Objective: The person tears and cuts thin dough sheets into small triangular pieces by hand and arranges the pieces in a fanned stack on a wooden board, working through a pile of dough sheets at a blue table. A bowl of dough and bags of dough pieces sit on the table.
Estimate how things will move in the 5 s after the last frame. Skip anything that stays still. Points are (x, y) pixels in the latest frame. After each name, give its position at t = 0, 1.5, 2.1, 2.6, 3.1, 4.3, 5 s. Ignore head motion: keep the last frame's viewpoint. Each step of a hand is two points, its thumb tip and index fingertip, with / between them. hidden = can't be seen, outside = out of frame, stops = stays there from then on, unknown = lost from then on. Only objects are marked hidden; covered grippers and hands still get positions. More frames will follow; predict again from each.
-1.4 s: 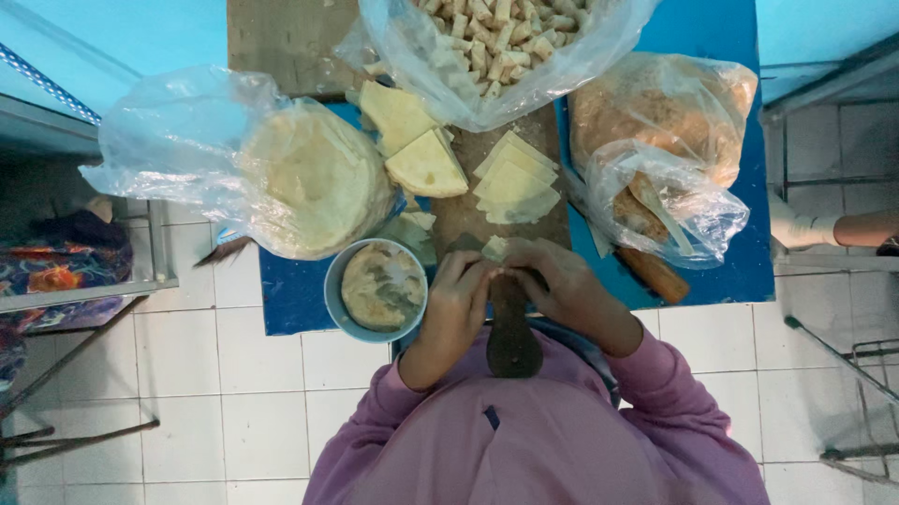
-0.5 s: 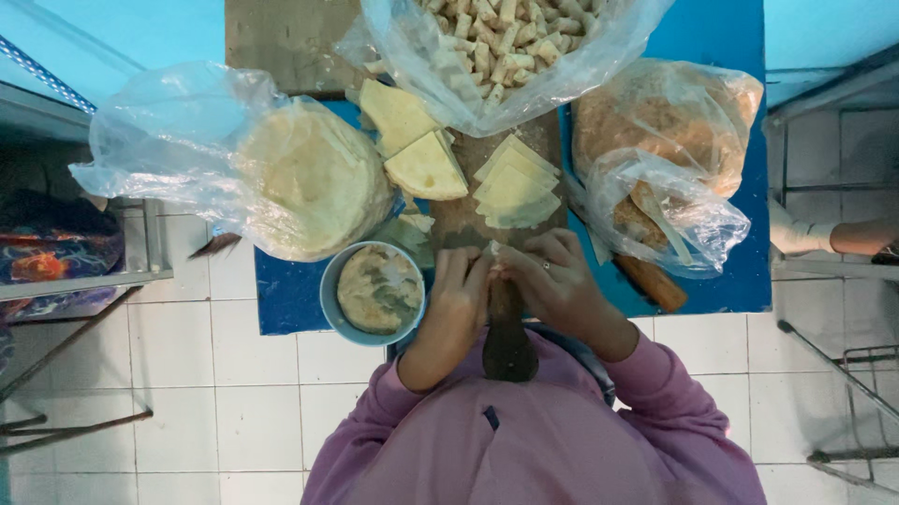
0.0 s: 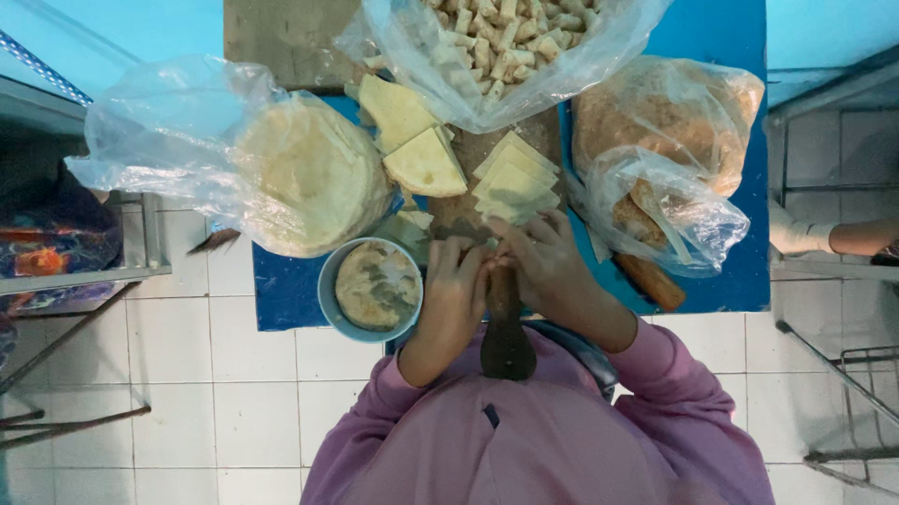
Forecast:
small white plastic spoon: (663, 223) (663, 223) (664, 223) (666, 224) (662, 218) (668, 241) (533, 266)
thin triangular dough wrapper: (493, 247) (499, 237) (557, 250) hidden hidden hidden hidden
thin triangular dough wrapper: (518, 203) (518, 203) (518, 203) (518, 203) (531, 203) (511, 258) (509, 266)
left hand: (485, 267)/(487, 253) (486, 254)/(464, 216) (515, 251)/(496, 219) (486, 214)/(472, 176) (497, 200)/(487, 171) (481, 271)/(467, 235) (479, 271)/(461, 236)
right hand: (502, 259)/(491, 218) (513, 247)/(533, 191) (561, 253)/(554, 185) (651, 253)/(673, 243) (666, 237)/(684, 221) (710, 252)/(739, 251) (561, 278)/(579, 281)

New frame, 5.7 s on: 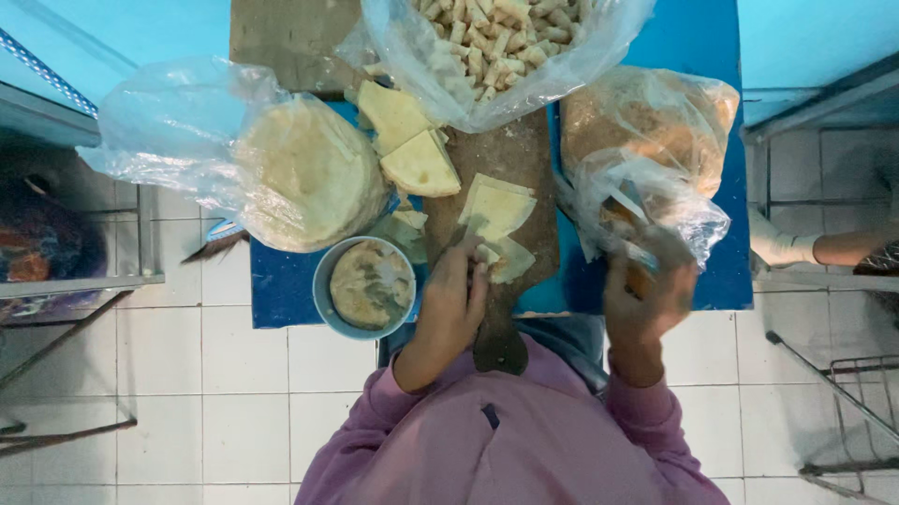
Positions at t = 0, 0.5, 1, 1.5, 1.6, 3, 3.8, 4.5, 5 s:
small white plastic spoon: (635, 250) (635, 221) stops
thin triangular dough wrapper: (506, 258) (503, 257) (492, 248) (488, 252) (487, 251) (486, 238) (484, 237) (485, 234) (540, 164)
left hand: (478, 267)/(476, 239) (486, 270)/(494, 252) (478, 275)/(487, 250) (485, 290)/(486, 267) (486, 286)/(491, 260) (476, 261)/(484, 246) (474, 251)/(478, 234) (499, 250)/(475, 212) (510, 264)/(478, 213)
right hand: (617, 240)/(646, 229) (530, 260)/(546, 223) (499, 273)/(513, 245) (509, 288)/(495, 261) (504, 276)/(499, 250) (503, 250)/(489, 224) (507, 252)/(489, 223) (509, 245)/(513, 191) (579, 198)/(594, 104)

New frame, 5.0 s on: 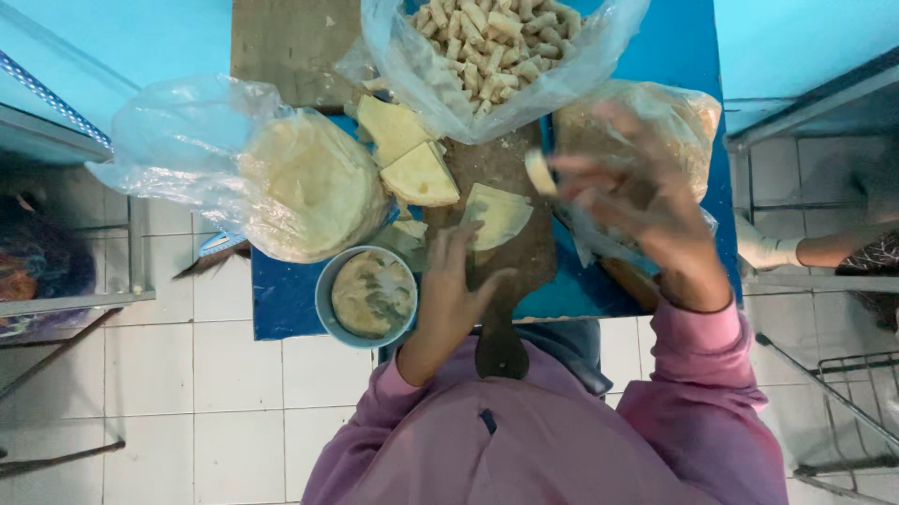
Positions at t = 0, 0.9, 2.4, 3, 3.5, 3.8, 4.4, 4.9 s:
small white plastic spoon: (630, 227) (631, 229) (671, 217) (542, 259) (522, 253) (519, 254) (525, 248) (700, 244)
thin triangular dough wrapper: (499, 222) (498, 222) (494, 257) (487, 258) (494, 257) stops
left hand: (510, 270)/(478, 221) (482, 244)/(471, 237) (472, 271)/(459, 249) (469, 273)/(458, 251) (469, 268)/(460, 252) (471, 267)/(461, 252) (471, 267)/(463, 252) (471, 268)/(473, 256)
right hand: (577, 204)/(588, 115) (643, 243)/(652, 224) (696, 223)/(720, 211) (588, 258)/(605, 245) (565, 262)/(590, 253) (565, 261)/(588, 253) (568, 254)/(591, 247) (739, 258)/(763, 259)

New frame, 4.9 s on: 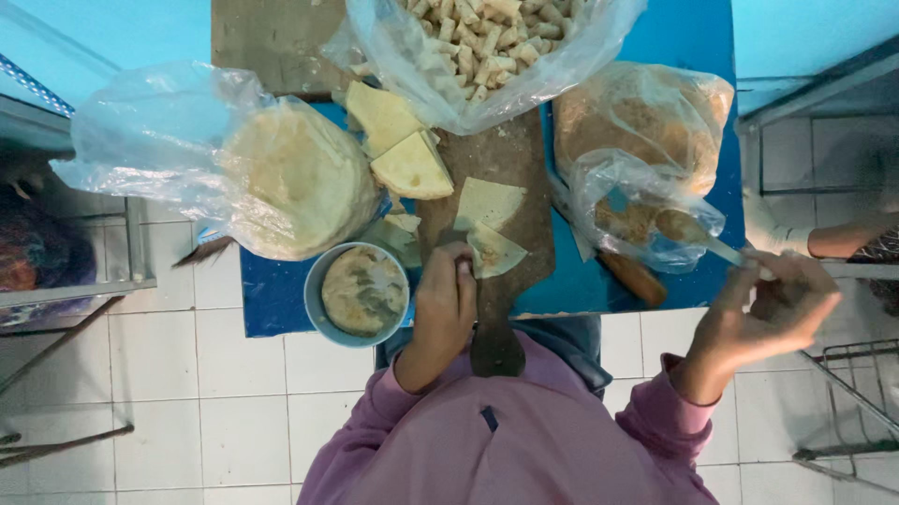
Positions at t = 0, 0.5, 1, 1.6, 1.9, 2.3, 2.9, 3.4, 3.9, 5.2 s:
small white plastic spoon: (705, 240) (658, 239) (658, 239) (658, 239) (658, 239) (658, 239) (658, 239) (658, 239) (658, 239) hidden
thin triangular dough wrapper: (493, 251) (490, 249) (483, 243) (479, 242) (479, 243) (479, 242) (474, 242) (476, 242) (474, 242) (533, 162)
left hand: (464, 265)/(466, 253) (475, 264)/(476, 250) (478, 271)/(480, 254) (474, 277)/(477, 257) (477, 281)/(480, 258) (466, 272)/(479, 253) (470, 271)/(474, 247) (465, 256)/(473, 236) (469, 254)/(471, 239) (494, 243)/(459, 203)
right hand: (746, 255)/(772, 257) (518, 259)/(525, 235) (500, 265)/(521, 234) (502, 281)/(492, 254) (496, 269)/(497, 242) (498, 262)/(495, 238) (494, 263)/(480, 238) (497, 247)/(476, 212) (492, 251)/(473, 210) (572, 211)/(593, 113)

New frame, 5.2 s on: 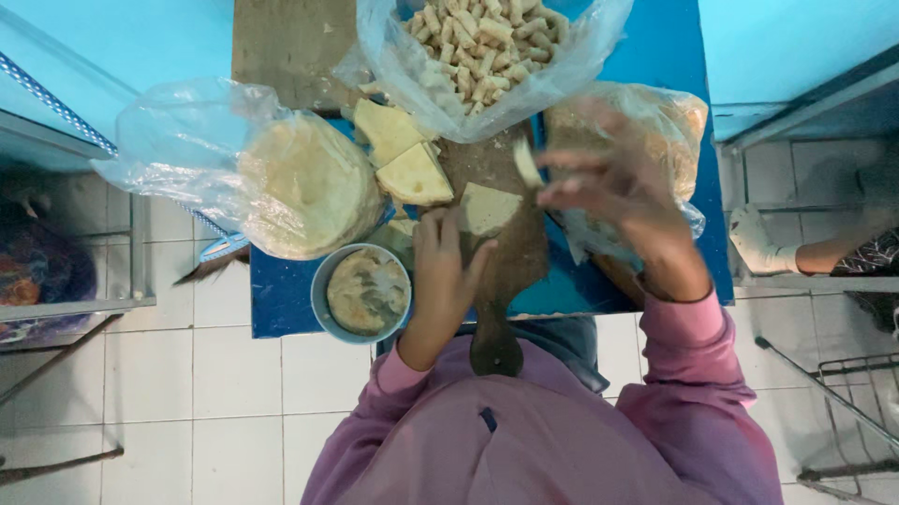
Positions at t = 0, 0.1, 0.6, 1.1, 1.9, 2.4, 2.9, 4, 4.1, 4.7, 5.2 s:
small white plastic spoon: hidden hidden (638, 229) (643, 230) (640, 223) (597, 253) (521, 252) (635, 224) stops
thin triangular dough wrapper: (489, 209) (489, 209) (493, 209) (509, 214) (518, 238) (500, 248) (493, 248) (499, 246) (498, 246) (490, 239) (489, 237)
left hand: (492, 244)/(459, 206) (480, 234)/(449, 200) (477, 227)/(465, 206) (501, 221)/(496, 194) (497, 250)/(492, 209) (476, 259)/(467, 224) (469, 254)/(458, 219) (484, 261)/(486, 243) (485, 259)/(487, 243) (481, 267)/(487, 247) (483, 272)/(487, 251)
right hand: (563, 206)/(579, 119) (601, 181)/(638, 106) (641, 240)/(655, 224) (663, 233)/(674, 221) (645, 219)/(674, 212) (621, 252)/(649, 239) (545, 264)/(555, 260) (527, 251)/(537, 235) (527, 250)/(535, 225) (504, 264)/(523, 229) (509, 276)/(506, 245)

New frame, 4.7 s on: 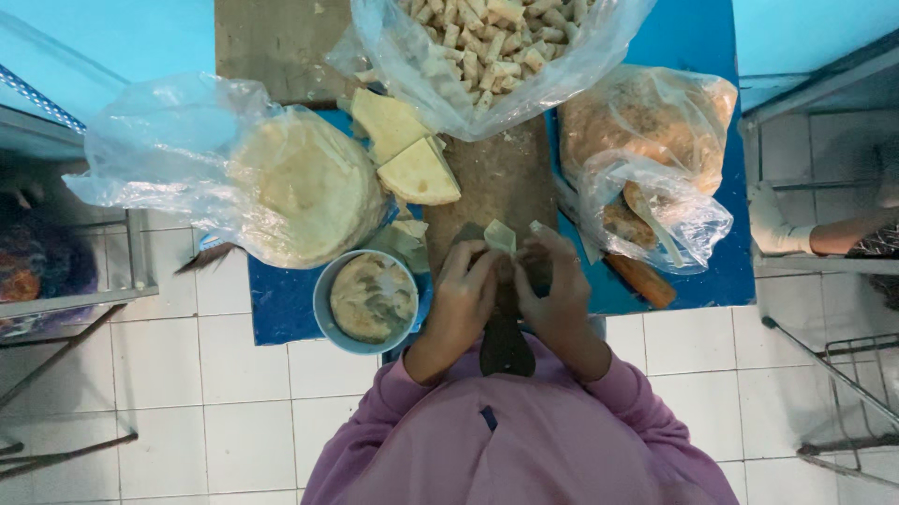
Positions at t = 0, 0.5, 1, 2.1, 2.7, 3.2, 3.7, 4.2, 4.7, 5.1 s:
thin triangular dough wrapper: (500, 240) (499, 239) (500, 240) (495, 235) (495, 235) (496, 233) (485, 229) (496, 262) hidden hidden
left hand: (491, 271)/(497, 250) (492, 276)/(497, 255) (492, 272)/(501, 254) (489, 261)/(494, 251) (488, 252)/(490, 242) (486, 250)/(490, 233) (472, 240)/(472, 211) (504, 269)/(480, 218) (515, 284)/(506, 248) (522, 289)/(508, 264)
right hand: (515, 266)/(536, 232) (520, 280)/(518, 250) (517, 272)/(520, 242) (515, 249)/(503, 216) (511, 253)/(499, 224) (514, 245)/(502, 215) (498, 243)/(486, 203) (513, 269)/(501, 211) (469, 200)/(466, 149) (429, 199)/(392, 151)

